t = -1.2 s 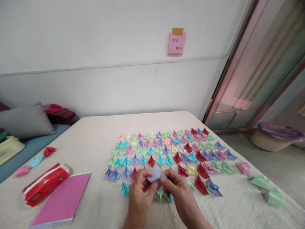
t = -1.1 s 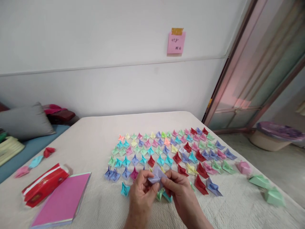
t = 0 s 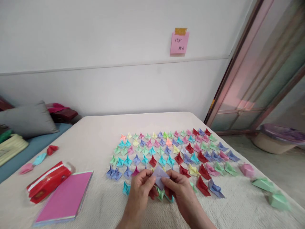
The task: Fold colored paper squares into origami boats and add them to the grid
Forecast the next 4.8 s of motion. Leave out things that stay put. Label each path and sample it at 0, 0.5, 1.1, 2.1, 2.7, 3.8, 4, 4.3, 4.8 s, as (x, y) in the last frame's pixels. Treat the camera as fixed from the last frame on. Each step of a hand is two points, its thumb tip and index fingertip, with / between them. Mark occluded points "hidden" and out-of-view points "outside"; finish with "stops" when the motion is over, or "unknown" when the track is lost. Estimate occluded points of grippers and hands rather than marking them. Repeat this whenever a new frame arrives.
left hand: (156, 173)/(158, 179) (157, 173)/(158, 183) (159, 177)/(160, 187) (160, 177)/(157, 186) (156, 172)/(155, 185) (158, 173)/(161, 181) (158, 173)/(159, 181) (158, 176)/(155, 186) (158, 178)/(158, 180)
right hand: (161, 176)/(164, 184) (160, 177)/(162, 183) (160, 177)/(164, 186) (159, 177)/(165, 187) (162, 175)/(168, 186) (162, 173)/(163, 180) (161, 173)/(164, 182) (161, 174)/(166, 181) (161, 175)/(169, 180)

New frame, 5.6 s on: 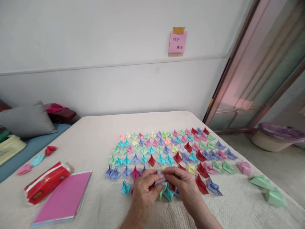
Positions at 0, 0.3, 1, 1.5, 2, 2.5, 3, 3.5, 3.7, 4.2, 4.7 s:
lavender folded origami paper: (160, 179) (160, 175) (158, 173) (158, 175) (158, 175) (156, 177) (156, 181) (158, 179) (158, 179) (156, 183) (152, 184)
left hand: (162, 183)/(164, 175) (163, 181)/(157, 173) (157, 174)/(157, 178) (158, 175)/(155, 183) (158, 176)/(153, 183) (155, 177)/(151, 176) (154, 178)/(150, 177) (158, 179)/(161, 181) (158, 179)/(160, 177) (159, 183)/(160, 186) (158, 182)/(158, 189)
right hand: (165, 173)/(163, 173) (165, 171)/(163, 171) (162, 172)/(160, 171) (161, 173)/(161, 174) (162, 174)/(162, 176) (163, 177)/(158, 178) (159, 181)/(154, 182) (162, 179)/(161, 182) (163, 179)/(162, 182) (159, 182)/(161, 188) (160, 180)/(162, 185)

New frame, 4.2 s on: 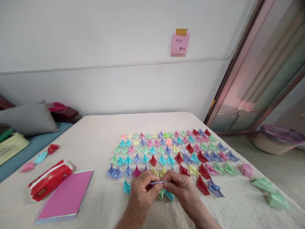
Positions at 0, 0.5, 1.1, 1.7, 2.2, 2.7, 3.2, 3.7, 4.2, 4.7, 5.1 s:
lavender folded origami paper: (158, 183) (155, 183) (163, 186) (168, 192) (168, 191) (165, 186) (163, 183) (163, 189) (162, 192) (164, 192) (162, 188)
left hand: (162, 182)/(163, 185) (160, 182)/(160, 189) (159, 180)/(159, 189) (173, 199)/(171, 209) (171, 198)/(170, 208) (166, 190)/(164, 200) (165, 187)/(165, 194) (164, 187)/(162, 186) (164, 194)/(160, 188) (162, 192)/(162, 190) (159, 183)/(160, 184)
right hand: (161, 181)/(163, 187) (162, 179)/(164, 184) (168, 181)/(169, 186) (176, 188)/(177, 191) (176, 188)/(179, 194) (173, 187)/(168, 189) (166, 188)/(169, 193) (165, 189)/(167, 191) (161, 191)/(165, 195) (167, 189)/(169, 192) (166, 186)/(169, 189)

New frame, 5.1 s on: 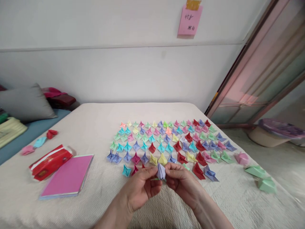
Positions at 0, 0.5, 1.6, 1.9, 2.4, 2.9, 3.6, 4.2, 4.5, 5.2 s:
left hand: (157, 167)/(159, 168) (160, 171)/(157, 174) (163, 178)/(159, 174) (162, 174)/(159, 168) (161, 171)/(158, 172) (159, 174)/(158, 175) (158, 173)/(159, 172) (159, 174)/(157, 166) (157, 170)/(155, 162) (158, 167)/(153, 158)
right hand: (165, 170)/(167, 173) (159, 172)/(165, 177) (160, 172)/(164, 170) (161, 171)/(164, 168) (159, 171)/(162, 172) (162, 174)/(163, 175) (165, 175)/(161, 173) (160, 169)/(164, 177) (160, 167)/(164, 178) (159, 165)/(164, 174)

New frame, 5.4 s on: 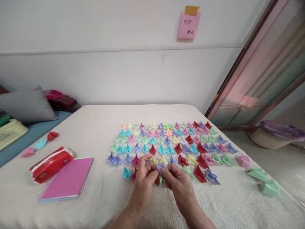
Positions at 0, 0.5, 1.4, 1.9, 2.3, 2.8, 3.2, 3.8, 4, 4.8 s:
lavender folded origami paper: (162, 169) (161, 172) (161, 172) (160, 172) (160, 172) (162, 176) (164, 172) (163, 172) (164, 173) (161, 176)
left hand: (159, 169)/(154, 158) (158, 175)/(156, 157) (160, 171)/(159, 170) (160, 171)/(160, 169) (160, 171)/(160, 171) (159, 176)/(161, 177) (164, 173)/(164, 166) (163, 173)/(163, 178) (165, 174)/(164, 179) (159, 168)/(158, 179)
right hand: (160, 167)/(165, 177) (168, 175)/(166, 159) (163, 172)/(165, 173) (162, 170)/(165, 170) (161, 172)/(163, 171) (164, 177)/(168, 176) (169, 174)/(171, 179) (165, 174)/(166, 177) (165, 174)/(167, 178) (162, 175)/(165, 180)

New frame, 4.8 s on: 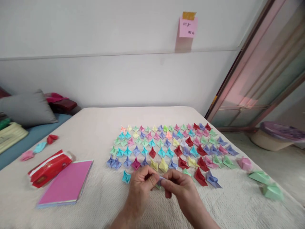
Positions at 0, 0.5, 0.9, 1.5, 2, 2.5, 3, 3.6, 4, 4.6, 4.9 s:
lavender folded origami paper: (161, 180) (160, 175) (159, 173) (161, 172) (161, 173) (160, 171) (158, 172) (157, 173) (159, 177) (158, 170) (159, 172)
left hand: (159, 172)/(157, 183) (165, 176)/(162, 182) (162, 174)/(159, 182) (162, 172)/(161, 174) (159, 172)/(160, 176) (157, 172)/(157, 173) (163, 177)/(159, 170) (163, 176)/(157, 175) (156, 175)/(156, 175) (156, 171)/(156, 168) (157, 171)/(159, 172)
right hand: (161, 178)/(165, 184) (164, 174)/(168, 183) (162, 173)/(164, 180) (164, 174)/(165, 178) (163, 175)/(165, 177) (157, 175)/(162, 173) (160, 171)/(160, 177) (158, 173)/(158, 177) (159, 171)/(159, 176) (163, 171)/(162, 177) (164, 173)/(161, 180)

